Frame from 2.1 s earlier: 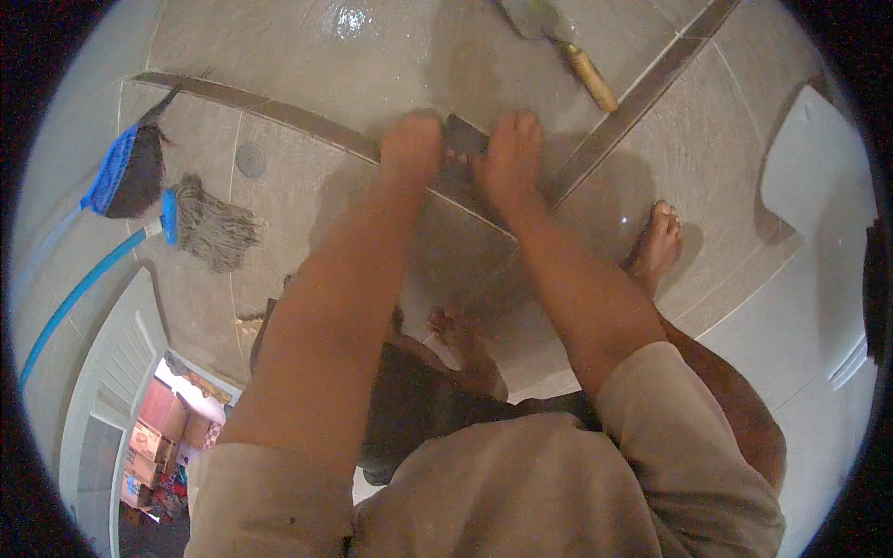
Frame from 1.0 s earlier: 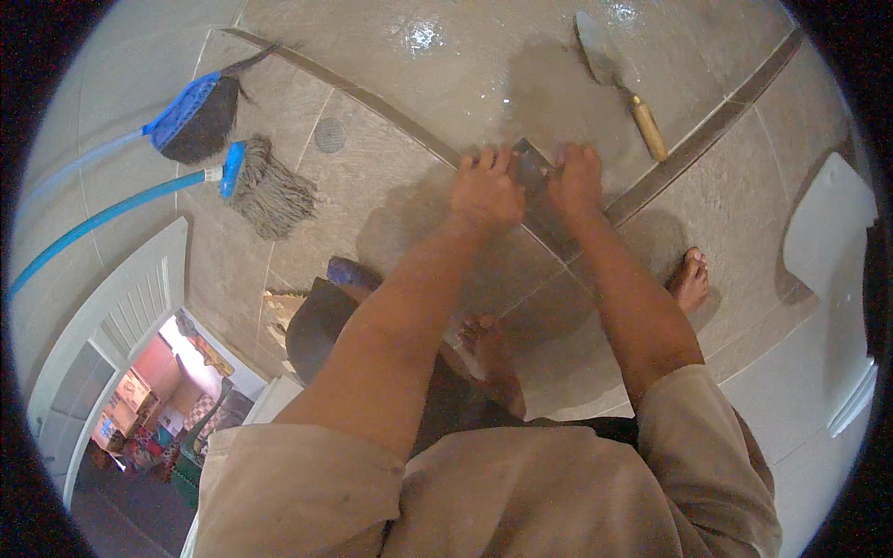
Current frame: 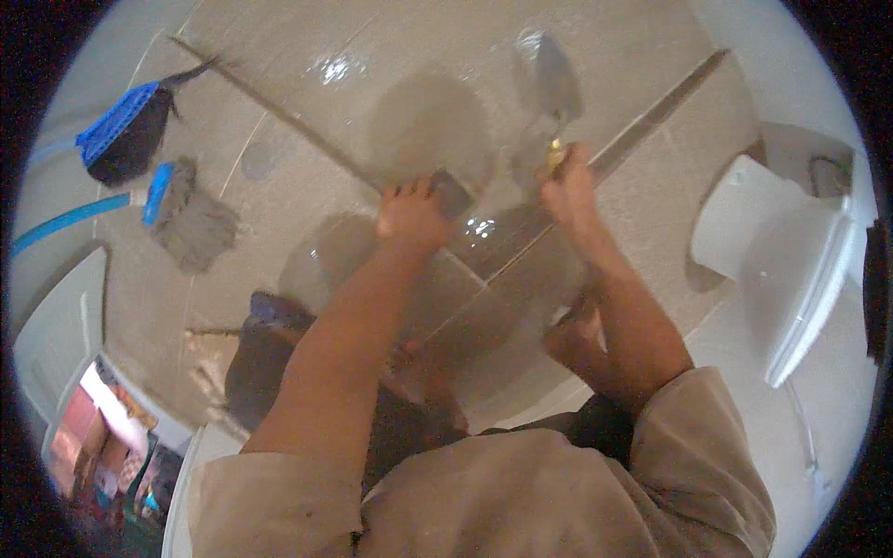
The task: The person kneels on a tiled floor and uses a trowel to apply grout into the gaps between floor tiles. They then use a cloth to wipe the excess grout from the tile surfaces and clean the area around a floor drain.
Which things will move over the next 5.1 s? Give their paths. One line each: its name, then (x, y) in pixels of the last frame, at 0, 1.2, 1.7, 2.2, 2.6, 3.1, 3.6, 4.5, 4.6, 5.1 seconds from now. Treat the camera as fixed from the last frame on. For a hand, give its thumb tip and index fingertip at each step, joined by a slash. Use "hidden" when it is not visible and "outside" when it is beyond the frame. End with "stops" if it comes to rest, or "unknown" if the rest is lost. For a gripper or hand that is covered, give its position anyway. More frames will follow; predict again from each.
trowel with wooden handle: (557, 114) (492, 221) (479, 219) (463, 213) (445, 209) (437, 200) (443, 194) (489, 261) (489, 258) (466, 253)
left hand: (444, 219)/(433, 190) (509, 218)/(473, 197) (477, 193)/(456, 180) (458, 177)/(475, 170) (448, 155)/(460, 155) (455, 135)/(455, 154) (480, 178)/(442, 176) (466, 207)/(474, 192) (465, 206)/(477, 191) (466, 201)/(486, 191)
right hand: (538, 164)/(558, 152) (520, 227)/(514, 207) (520, 228)/(512, 209) (508, 216)/(515, 209) (484, 192)/(502, 182) (490, 164)/(499, 158) (488, 135)/(497, 127) (539, 234)/(539, 216) (538, 227)/(538, 210) (530, 204)/(538, 192)

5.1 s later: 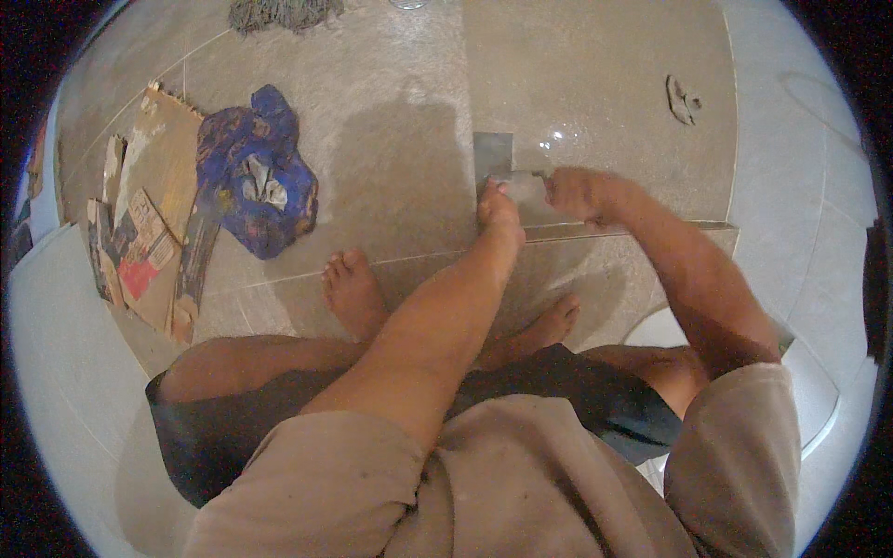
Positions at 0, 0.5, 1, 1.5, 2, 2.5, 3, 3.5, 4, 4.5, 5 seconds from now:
trowel with wooden handle: (537, 181) (521, 199) (610, 155) (669, 179) (650, 168) (659, 172) stops
small gray-beige wiping cloth: (682, 99) (682, 99) (682, 99) (682, 99) (682, 99) (682, 99) (678, 93) (611, 155) (485, 208) (517, 32) (485, 162)
left hand: (490, 177)/(505, 184) (488, 185)/(494, 188) (523, 166)/(517, 172) (423, 85)/(418, 73) (381, 100)/(366, 76) (397, 104)/(384, 74) (411, 101)/(396, 74) stops
right hand: (559, 205)/(566, 203) (531, 236)/(533, 224) (583, 174)/(591, 169) (610, 169)/(608, 171) (604, 164)/(602, 167) (643, 154)/(669, 164) (669, 104)/(682, 99) (609, 191)/(609, 164) (493, 222)/(474, 216) (519, 38)/(520, 21) (494, 217)/(474, 204)

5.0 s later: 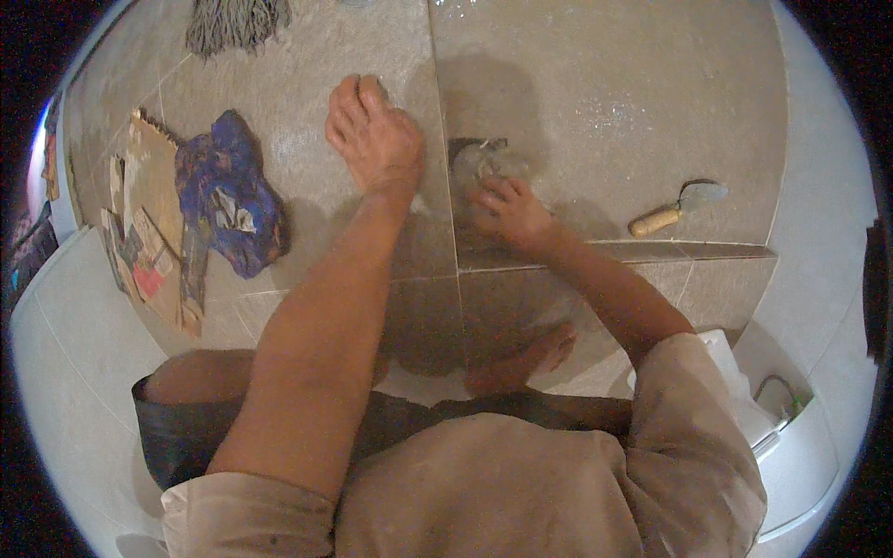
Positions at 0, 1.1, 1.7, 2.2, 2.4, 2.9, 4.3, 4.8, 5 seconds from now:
small gray-beige wiping cloth: (486, 170) (592, 75) (592, 75) (582, 67) (599, 74) (613, 115) stops
left hand: (391, 108)/(372, 78) (394, 99)/(376, 72) (399, 101)/(380, 77) (394, 104)/(378, 73) (390, 108)/(371, 78) (394, 103)/(376, 75) (462, 143)/(460, 136) (463, 160)/(456, 152) (460, 152)/(456, 152)
right hand: (497, 230)/(474, 215) (515, 141)/(524, 106) (480, 207)/(457, 181) (587, 89)/(588, 55) (610, 85)/(614, 60) (489, 184)/(480, 150) (485, 173)/(558, 141) (488, 178)/(558, 141) unknown

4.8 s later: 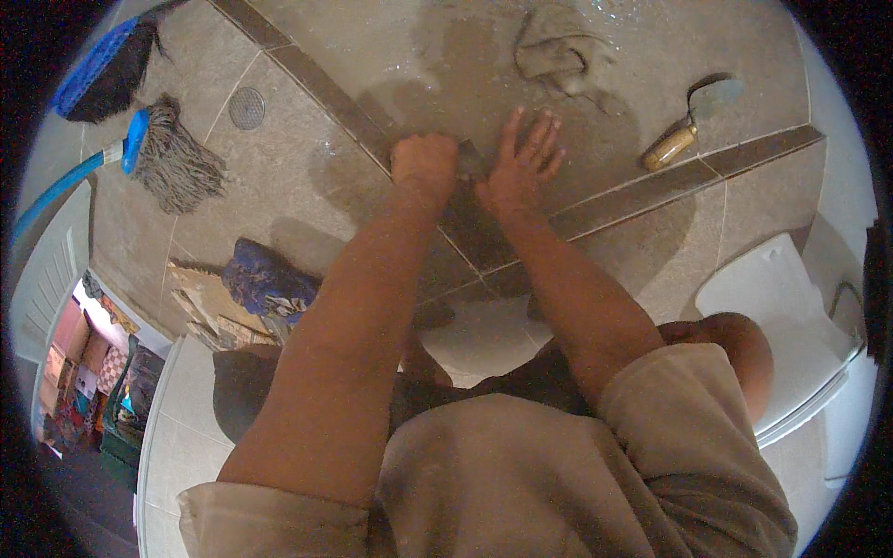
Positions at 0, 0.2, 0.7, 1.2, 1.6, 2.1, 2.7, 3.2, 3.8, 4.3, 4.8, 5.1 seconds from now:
left hand: (446, 166)/(437, 159) (438, 161)/(437, 160) (439, 159)/(434, 155) (410, 149)/(403, 122) (377, 166)/(350, 137) (379, 166)/(352, 136) (378, 165)/(353, 134) (377, 166)/(352, 136) (379, 171)/(350, 141) stops

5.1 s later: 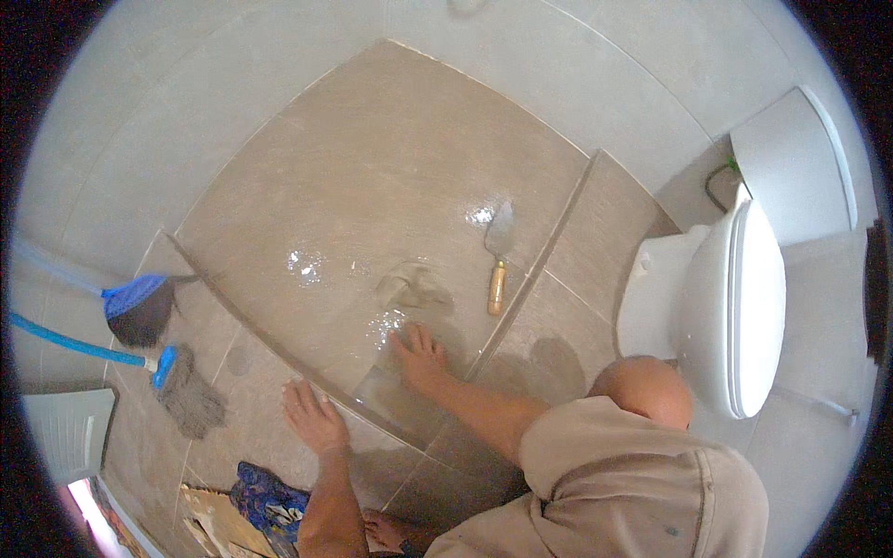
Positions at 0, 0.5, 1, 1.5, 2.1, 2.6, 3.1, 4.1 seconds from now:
right hand: (409, 369)/(393, 333) (400, 374)/(388, 350) (396, 393)/(378, 375) (401, 399)/(378, 387) (407, 375)/(380, 364) (430, 401)/(417, 402) (441, 397)/(437, 395) (439, 428)/(431, 430)

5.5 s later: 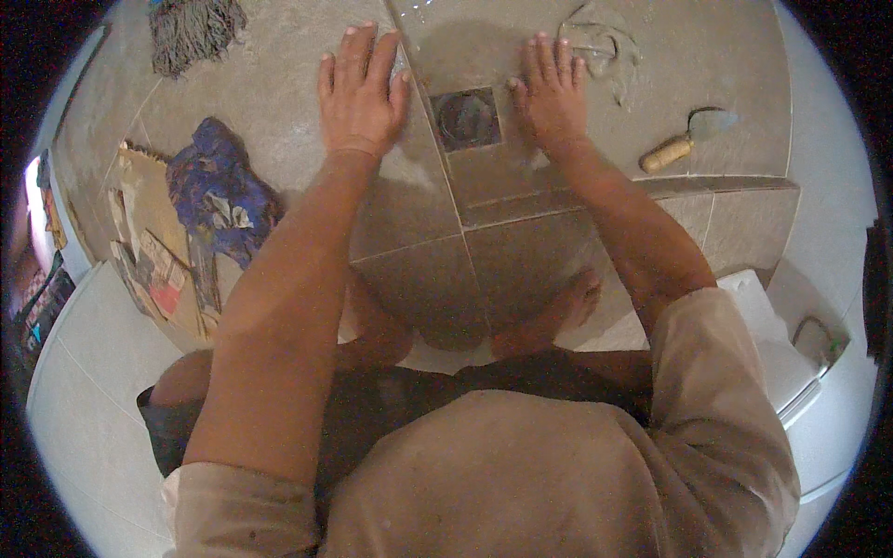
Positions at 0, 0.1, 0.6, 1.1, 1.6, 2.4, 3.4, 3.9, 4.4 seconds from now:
right hand: (501, 100)/(495, 59) (485, 109)/(476, 69) (465, 101)/(449, 68) (451, 98)/(431, 68) (477, 67)/(463, 39) (472, 124)/(455, 90) (488, 109)/(468, 77) (536, 90)/(527, 56) (547, 82)/(543, 53)

